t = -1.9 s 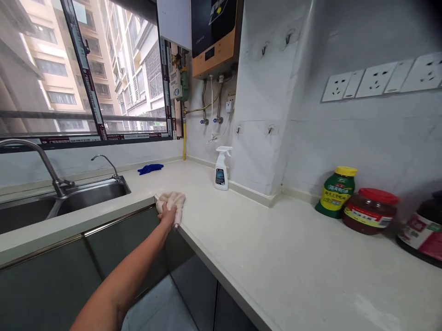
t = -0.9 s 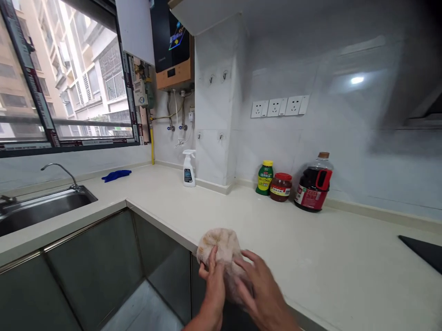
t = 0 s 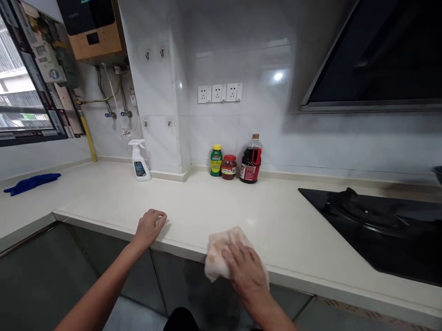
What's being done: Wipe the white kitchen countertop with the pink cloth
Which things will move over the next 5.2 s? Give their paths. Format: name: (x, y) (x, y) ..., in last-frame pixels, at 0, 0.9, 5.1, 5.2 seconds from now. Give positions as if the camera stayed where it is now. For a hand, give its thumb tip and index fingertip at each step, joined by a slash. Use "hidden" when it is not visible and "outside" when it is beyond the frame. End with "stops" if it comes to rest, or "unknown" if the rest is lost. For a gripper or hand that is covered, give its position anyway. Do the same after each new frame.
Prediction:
pink cloth: (228, 253) (191, 244) outside outside
right hand: (224, 265)/(219, 253) (185, 246)/(183, 240) outside/(436, 290) outside/(433, 290)

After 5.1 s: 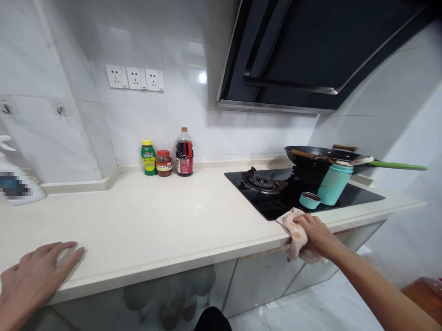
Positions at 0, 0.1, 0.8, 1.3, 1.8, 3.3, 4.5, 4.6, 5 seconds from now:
pink cloth: (296, 232) (295, 233) (240, 253) (250, 225) (235, 206) (216, 194) (230, 207) (214, 208) (106, 271)
right hand: (300, 235)/(292, 224) (301, 236)/(291, 224) (247, 251)/(236, 236) (260, 212)/(266, 205) (230, 208)/(232, 198) (211, 198)/(214, 189) (226, 212)/(231, 201) (212, 215)/(215, 203) (94, 302)/(87, 267)

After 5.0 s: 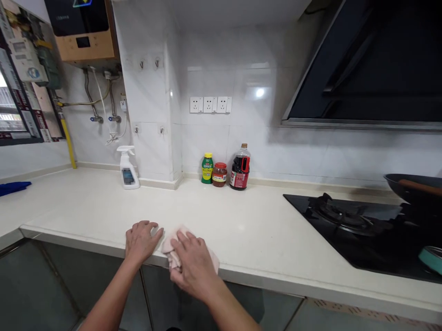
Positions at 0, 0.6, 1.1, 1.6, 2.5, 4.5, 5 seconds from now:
pink cloth: (183, 249) (294, 272) (237, 266) (203, 259) (275, 233) (211, 226) (210, 227)
left hand: (160, 229)/(157, 227) (161, 229)/(158, 227) (161, 229)/(158, 227) (161, 229)/(158, 226) (161, 229)/(158, 226) (304, 329)/(288, 318) unknown
right hand: (175, 269)/(173, 240) (298, 289)/(297, 269) (237, 278)/(227, 264) (207, 276)/(199, 263) (273, 228)/(276, 220) (198, 227)/(198, 218) (190, 229)/(189, 226)

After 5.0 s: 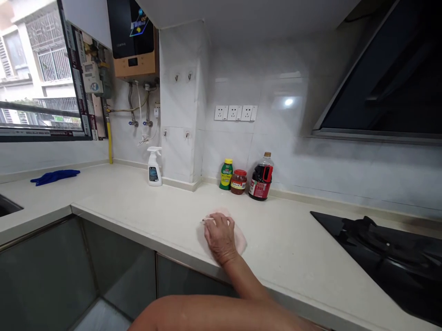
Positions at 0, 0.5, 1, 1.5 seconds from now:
right hand: (206, 228)/(204, 226) (208, 293)/(213, 303) outside outside

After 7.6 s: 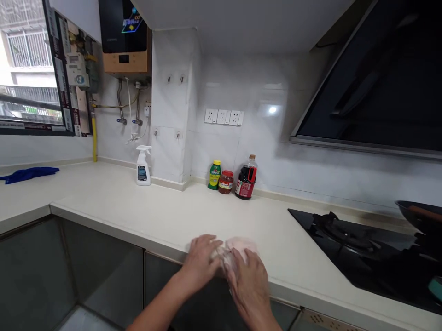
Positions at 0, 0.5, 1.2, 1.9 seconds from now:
pink cloth: (236, 252) (239, 229) (266, 256) (295, 279)
left hand: (216, 255)/(223, 244) (202, 233)/(200, 227) stops
right hand: (229, 267)/(230, 251) (238, 236)/(238, 226) (267, 267)/(269, 260) (313, 304)/(304, 275)

